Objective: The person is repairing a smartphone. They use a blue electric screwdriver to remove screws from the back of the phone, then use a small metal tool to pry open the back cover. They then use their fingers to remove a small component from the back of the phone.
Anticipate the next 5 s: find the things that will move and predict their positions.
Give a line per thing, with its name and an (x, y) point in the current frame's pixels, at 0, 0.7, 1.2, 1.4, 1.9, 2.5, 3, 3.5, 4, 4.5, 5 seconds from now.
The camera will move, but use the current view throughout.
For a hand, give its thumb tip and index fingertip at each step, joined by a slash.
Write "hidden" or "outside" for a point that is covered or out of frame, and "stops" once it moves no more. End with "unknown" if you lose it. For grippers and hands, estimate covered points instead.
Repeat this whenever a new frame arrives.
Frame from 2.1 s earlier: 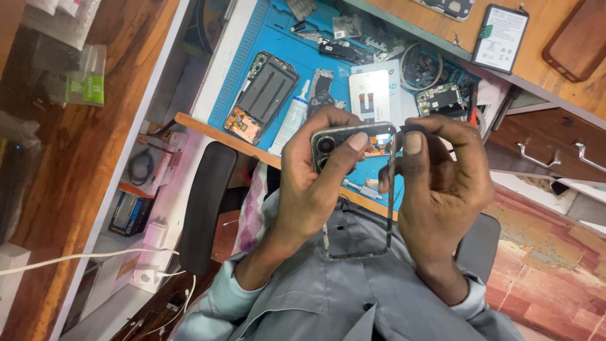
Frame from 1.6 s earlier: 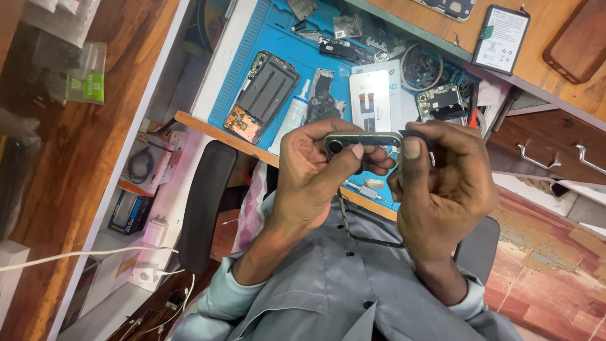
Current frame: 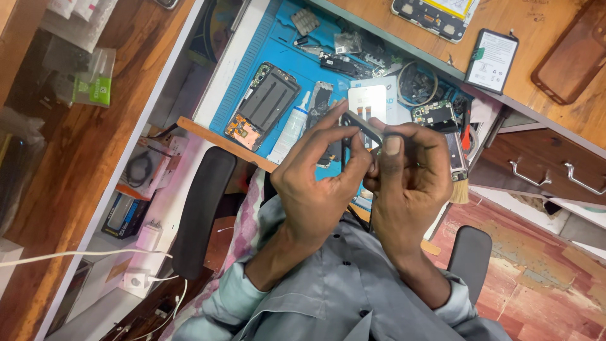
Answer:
hollow phone frame with camera lenses: (362, 166) (368, 173) (370, 176) (365, 174) (376, 179) (385, 189) (373, 164) (375, 198) (391, 165) (384, 173) (373, 176)
small dark metal pry tool: hidden (397, 128) (401, 127) (397, 126) (420, 115) (416, 117) (422, 122) (413, 122) (403, 123) (391, 123) (377, 129)
left hand: (358, 142)/(348, 129) (365, 141)/(358, 109) (366, 142)/(357, 115) (363, 146)/(354, 114) (355, 151)/(355, 143) (393, 151)/(381, 130) (340, 121)/(358, 125) (365, 127)/(407, 150) (375, 154)/(394, 85) (355, 129)/(386, 90) (360, 126)/(398, 105)
right hand: (392, 142)/(394, 136) (398, 136)/(399, 131) (401, 134)/(400, 129) (401, 134)/(399, 130) (427, 125)/(418, 120) (422, 124)/(416, 121) (422, 127)/(428, 123) (391, 153)/(386, 143) (450, 121)/(457, 113) (402, 133)/(410, 116) (388, 133)/(396, 119)

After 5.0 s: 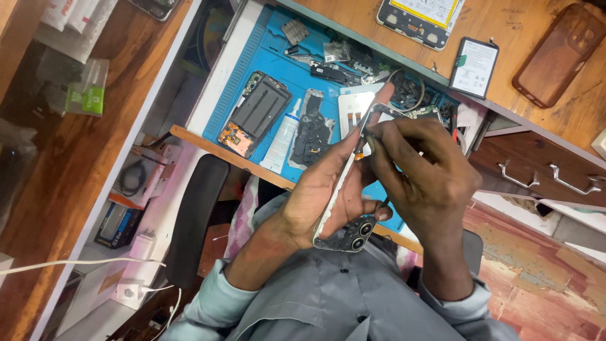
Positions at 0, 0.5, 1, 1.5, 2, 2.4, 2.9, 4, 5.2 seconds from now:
hollow phone frame with camera lenses: (364, 180) (358, 184) (363, 185) (361, 188) (356, 189) (364, 190) (363, 189) (361, 185) (356, 190)
small dark metal pry tool: (366, 134) (362, 144) (370, 137) (372, 139) (375, 140) (378, 140) hidden hidden (369, 131)
left hand: (349, 131)/(386, 111) (348, 126)/(387, 114) (346, 124)/(393, 109) (350, 122)/(402, 105) (349, 124)/(398, 112) (353, 124)/(410, 115) (349, 120)/(402, 107) (336, 122)/(402, 111) (343, 128)/(394, 153)
right hand: (377, 138)/(384, 125) (374, 144)/(379, 130) (380, 141)/(387, 127) (379, 140)/(387, 128) (369, 150)/(376, 140) (384, 149)/(395, 136) (439, 160)/(452, 154) (557, 166)/(570, 163) (377, 139)/(386, 121)

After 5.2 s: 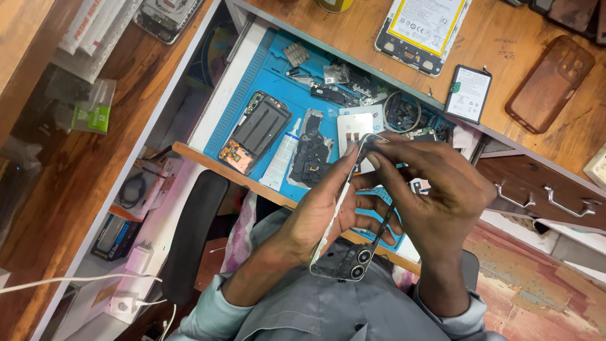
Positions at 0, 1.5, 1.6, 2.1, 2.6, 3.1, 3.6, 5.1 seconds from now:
hollow phone frame with camera lenses: (356, 207) (346, 208) (343, 207) (341, 208) (342, 199) (337, 197) (339, 197) (332, 203)
small dark metal pry tool: (368, 151) (363, 153) (359, 155) (348, 166) hidden hidden hidden hidden
left hand: (344, 147)/(392, 171) (341, 146)/(387, 155) (342, 144)/(386, 159) (339, 141)/(384, 164) (331, 125)/(389, 134) (329, 134)/(387, 127) (330, 130)/(384, 118) (322, 132)/(374, 132)
right hand: (376, 158)/(385, 142) (369, 159)/(378, 148) (366, 160)/(374, 150) (357, 168)/(362, 157) (370, 152)/(371, 136) (360, 150)/(365, 141) (370, 156)/(365, 142) (342, 163)/(348, 153)

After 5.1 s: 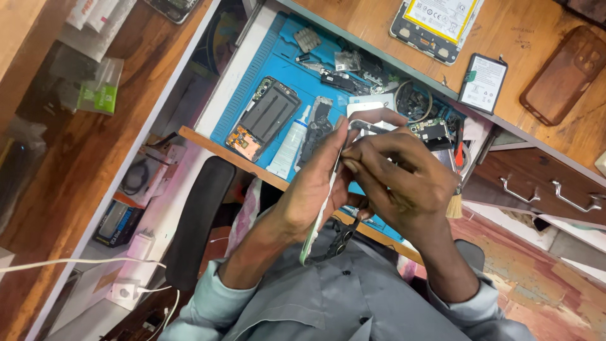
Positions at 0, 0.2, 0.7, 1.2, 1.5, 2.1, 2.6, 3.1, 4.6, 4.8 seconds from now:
hollow phone frame with camera lenses: (341, 192) (346, 192) (338, 191) (338, 192) (344, 195) (352, 201) (347, 198) (359, 195) (353, 205) (349, 203)
left hand: (333, 118)/(386, 119) (339, 116)/(392, 121) (333, 119)/(385, 119) (328, 122)/(383, 122) (336, 124)/(387, 134) (334, 118)/(407, 123) (339, 116)/(405, 116) (345, 109)/(417, 114) (346, 118)/(403, 114) (348, 114)/(405, 115)
right hand: (352, 152)/(360, 141) (362, 138)/(370, 127) (352, 147)/(360, 137) (348, 157)/(354, 149) (358, 149)/(365, 137) (370, 149)/(378, 131) (366, 154)/(371, 140) (392, 156)/(408, 128) (363, 157)/(367, 139) (366, 161)/(368, 143)

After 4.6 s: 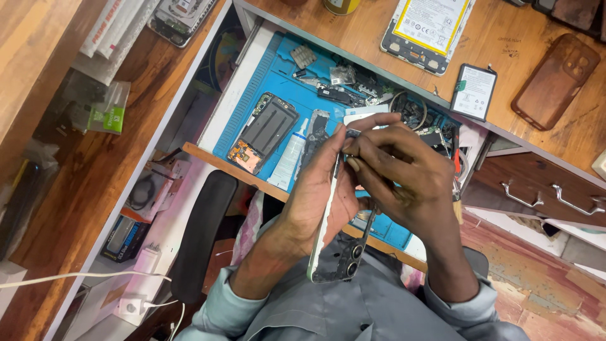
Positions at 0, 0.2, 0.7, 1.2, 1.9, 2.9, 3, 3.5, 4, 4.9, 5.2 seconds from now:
hollow phone frame with camera lenses: (347, 207) (343, 205) (346, 205) (341, 202) (356, 201) (353, 199) (354, 201) (354, 201) (363, 205) (349, 202) (359, 204)
small dark metal pry tool: (345, 156) (342, 162) (342, 165) (343, 168) (349, 160) hidden hidden hidden (353, 161) (332, 182) (348, 165)
left hand: (336, 126)/(389, 120) (337, 122)/(391, 121) (345, 123)/(403, 125) (336, 125)/(395, 125) (335, 119)/(391, 131) (334, 116)/(384, 124) (333, 117)/(379, 122) (330, 117)/(367, 125) (339, 120)/(379, 127) (321, 117)/(366, 134) (332, 116)/(369, 140)
right hand: (355, 161)/(357, 144) (358, 166)/(359, 149) (365, 159)/(371, 144) (353, 175)/(355, 160) (356, 164)/(362, 148) (354, 162)/(361, 148) (354, 160)/(361, 148) (352, 164)/(357, 152) (359, 167)/(370, 147) (347, 183)/(350, 172) (355, 169)/(360, 153)

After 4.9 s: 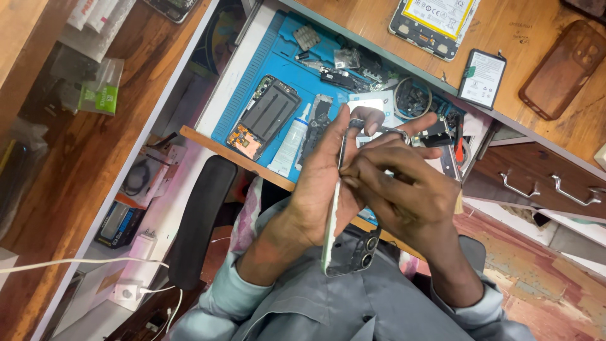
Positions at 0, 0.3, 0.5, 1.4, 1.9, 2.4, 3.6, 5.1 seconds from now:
hollow phone frame with camera lenses: (362, 197) (372, 199) (370, 198) (367, 197) (368, 199) (370, 199) (375, 195) (361, 195)
small dark metal pry tool: (343, 175) (360, 158) (359, 161) (351, 178) (348, 180) hidden (356, 166) (338, 184)
left hand: (334, 106)/(383, 126) (347, 105)/(385, 132) (348, 102)/(384, 133) (341, 106)/(394, 126) (342, 109)/(400, 133) (343, 106)/(420, 119) (344, 93)/(382, 130) (333, 97)/(364, 136)
right hand: (358, 176)/(363, 165) (368, 162)/(374, 145) (364, 164)/(373, 150) (361, 178)/(362, 165) (362, 182)/(365, 168) (369, 182)/(360, 170) (376, 163)/(375, 151) (367, 173)/(356, 160)

